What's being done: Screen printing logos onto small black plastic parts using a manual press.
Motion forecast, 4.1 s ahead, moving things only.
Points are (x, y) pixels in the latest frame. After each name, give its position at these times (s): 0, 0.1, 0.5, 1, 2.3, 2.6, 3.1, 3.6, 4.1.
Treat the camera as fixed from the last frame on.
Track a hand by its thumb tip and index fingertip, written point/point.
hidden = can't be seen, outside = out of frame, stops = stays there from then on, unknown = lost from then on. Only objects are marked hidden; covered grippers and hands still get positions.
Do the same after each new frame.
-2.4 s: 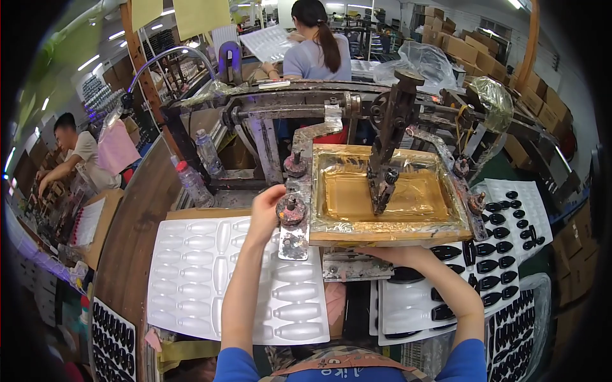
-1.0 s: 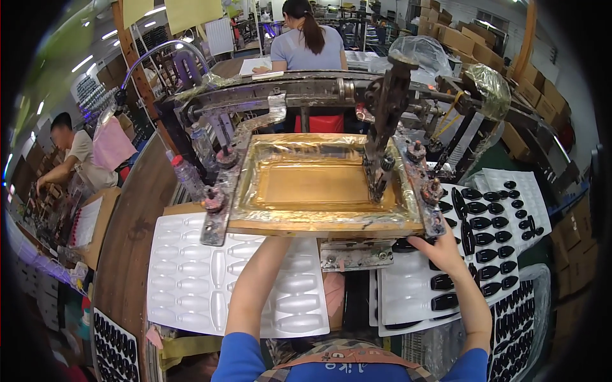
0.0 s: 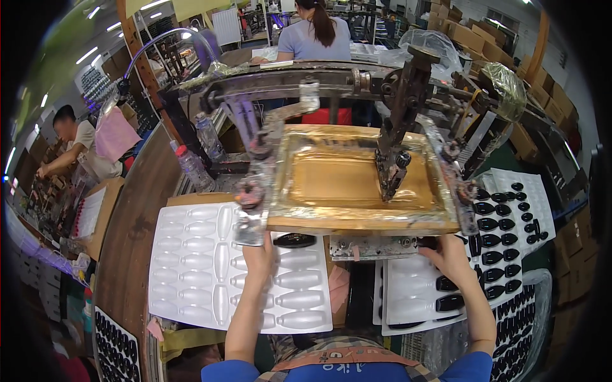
black oval plastic bottle: (427, 244) (442, 239) hidden hidden (292, 236) (294, 273) (301, 279) stops
black oval plastic bottle: hidden hidden hidden hidden (361, 239) hidden hidden hidden (297, 297)
left hand: (268, 232)/(264, 226) (272, 223)/(268, 214) (296, 194)/(294, 183) (269, 245)/(270, 244) (262, 224)/(264, 219) (270, 274)/(269, 270) (280, 248)/(279, 238) (290, 183)/(292, 172) (272, 294)/(272, 292)
right hand: (426, 255)/(433, 234) (436, 253)/(444, 228) (409, 237)/(415, 208) (419, 227)/(418, 213) (378, 244)/(381, 222) (419, 222)/(419, 211) (431, 217)/(428, 199) (373, 241)/(375, 219) (419, 223)/(418, 209)

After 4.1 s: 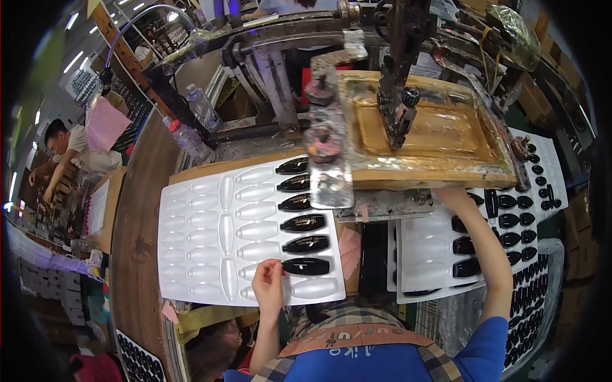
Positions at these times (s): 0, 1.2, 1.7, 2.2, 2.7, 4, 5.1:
black oval plastic bottle: (468, 267) (468, 267) (468, 267) (464, 272) (480, 226) hidden (257, 173)
left hand: (281, 265)/(281, 262) (300, 171)/(300, 163) (287, 288)/(286, 281) (288, 299)/(286, 293) (314, 196)/(313, 182) (239, 169)/(236, 179) (234, 166)/(237, 167)
right hand: (433, 183)/(431, 168) (407, 196)/(403, 168) (414, 200)/(418, 183) (461, 280)/(465, 264) (473, 242)/(484, 216) (459, 269)/(469, 237) (406, 205)/(408, 185)

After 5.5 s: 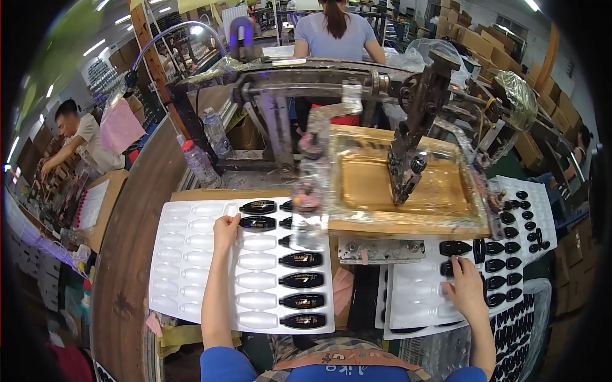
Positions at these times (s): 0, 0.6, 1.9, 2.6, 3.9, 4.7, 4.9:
black oval plastic bottle: (451, 268) (450, 244) hidden (254, 250) (252, 267) stops
black oval plastic bottle: (455, 248) hidden (464, 234) hidden (280, 233) (249, 290) (249, 290)
left hand: (239, 215)/(237, 223) (306, 184)/(306, 185) (286, 213)/(285, 202) (232, 239)/(234, 239) (251, 214)/(255, 212) (257, 250)/(250, 243) (325, 220)/(325, 205)
right hand: (450, 283)/(459, 257) (436, 249)/(444, 221) (456, 252)/(467, 227) (427, 237)/(429, 221) (387, 245)/(391, 223) (454, 225)/(459, 207) (439, 242)/(446, 214)

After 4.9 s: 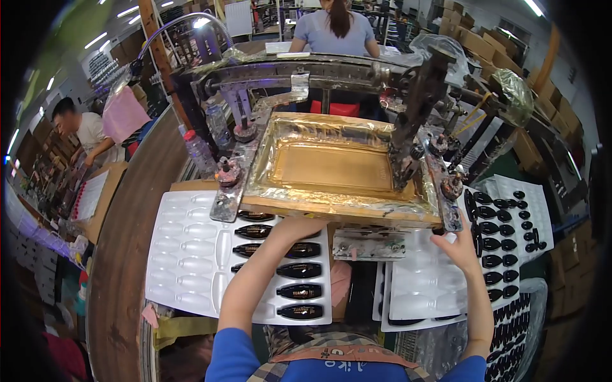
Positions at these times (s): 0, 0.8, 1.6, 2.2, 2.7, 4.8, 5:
black oval plastic bottle: hidden (331, 211) (296, 264) (333, 281) (345, 277) (253, 290) (263, 291)
left hand: (327, 208)/(327, 195) (311, 183)/(339, 180) (277, 235)/(282, 207) (290, 283)/(310, 247) (313, 298)/(322, 264) (237, 286)/(230, 284) (208, 274)/(227, 265)
right hand: (438, 236)/(445, 208) (402, 238)/(407, 217) (367, 312)/(369, 289) (361, 293)/(342, 293) (353, 298)/(335, 303) (449, 249)/(441, 248) (448, 220)/(449, 209)

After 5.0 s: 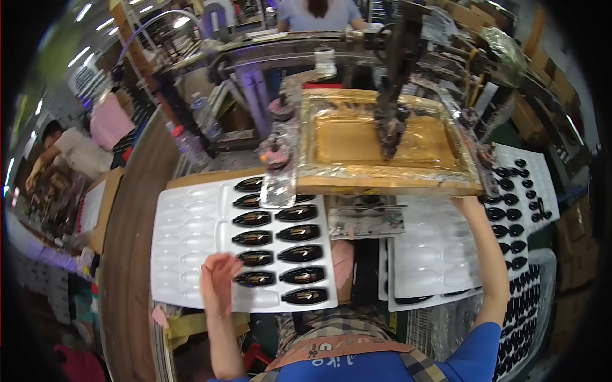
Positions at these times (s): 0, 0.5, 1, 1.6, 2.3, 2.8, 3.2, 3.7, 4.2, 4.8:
black oval plastic bottle: hidden hidden hidden (264, 256) (262, 298) stops
black oval plastic bottle: (485, 213) (485, 213) (485, 213) (485, 213) hidden hidden hidden hidden (483, 209) (452, 205)
left hand: (206, 265)/(224, 254) (244, 208)/(281, 185) (334, 167)/(334, 150) (233, 251)/(224, 238) (232, 304)/(231, 297) (308, 190)/(309, 177) (302, 143)/(306, 134) (208, 203)/(210, 208) (216, 210)/(211, 211) (328, 173)/(327, 161)
right hand: (450, 190)/(450, 179) (448, 197)/(448, 183) (436, 201)/(439, 182) (380, 208)/(384, 186) (483, 183)/(486, 171) (471, 181)/(476, 165) (389, 206)/(391, 182) (456, 198)/(461, 182) (481, 216)/(492, 201) (444, 216)/(450, 182)

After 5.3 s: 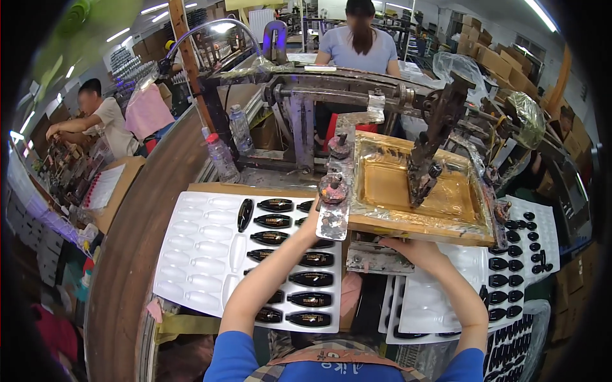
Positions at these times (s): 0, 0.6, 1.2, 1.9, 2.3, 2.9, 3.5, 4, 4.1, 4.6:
black oval plastic bottle: hidden (364, 234) (231, 239) (234, 251) stops
black oval plastic bottle: hidden hidden hidden hidden hidden (317, 202) (227, 295) (227, 295) (229, 294) (235, 291)
black oval plastic bottle: (483, 298) (483, 298) (482, 296) (482, 294) (488, 286) hidden hidden hidden hidden hidden
black oval plastic bottle: hidden hidden hidden (490, 310) (490, 310) (490, 310) (490, 310) (490, 310) (490, 310) (497, 297)
left hand: (340, 201)/(341, 191) (333, 223)/(337, 227) (211, 245)/(214, 251) (222, 263)/(216, 261) (323, 223)/(318, 216) (304, 195)/(308, 192) (210, 309)/(213, 312) (218, 310)/(218, 312) (220, 309)/(217, 311) (318, 226)/(320, 217)
right hand: (383, 245)/(390, 222) (383, 243)/(393, 219) (403, 251)/(412, 228) (479, 301)/(490, 284) (488, 288)/(500, 268) (393, 245)/(397, 222) (461, 258)/(469, 236) (493, 302)/(502, 290) (490, 314)/(503, 305) (501, 300)/(505, 292)

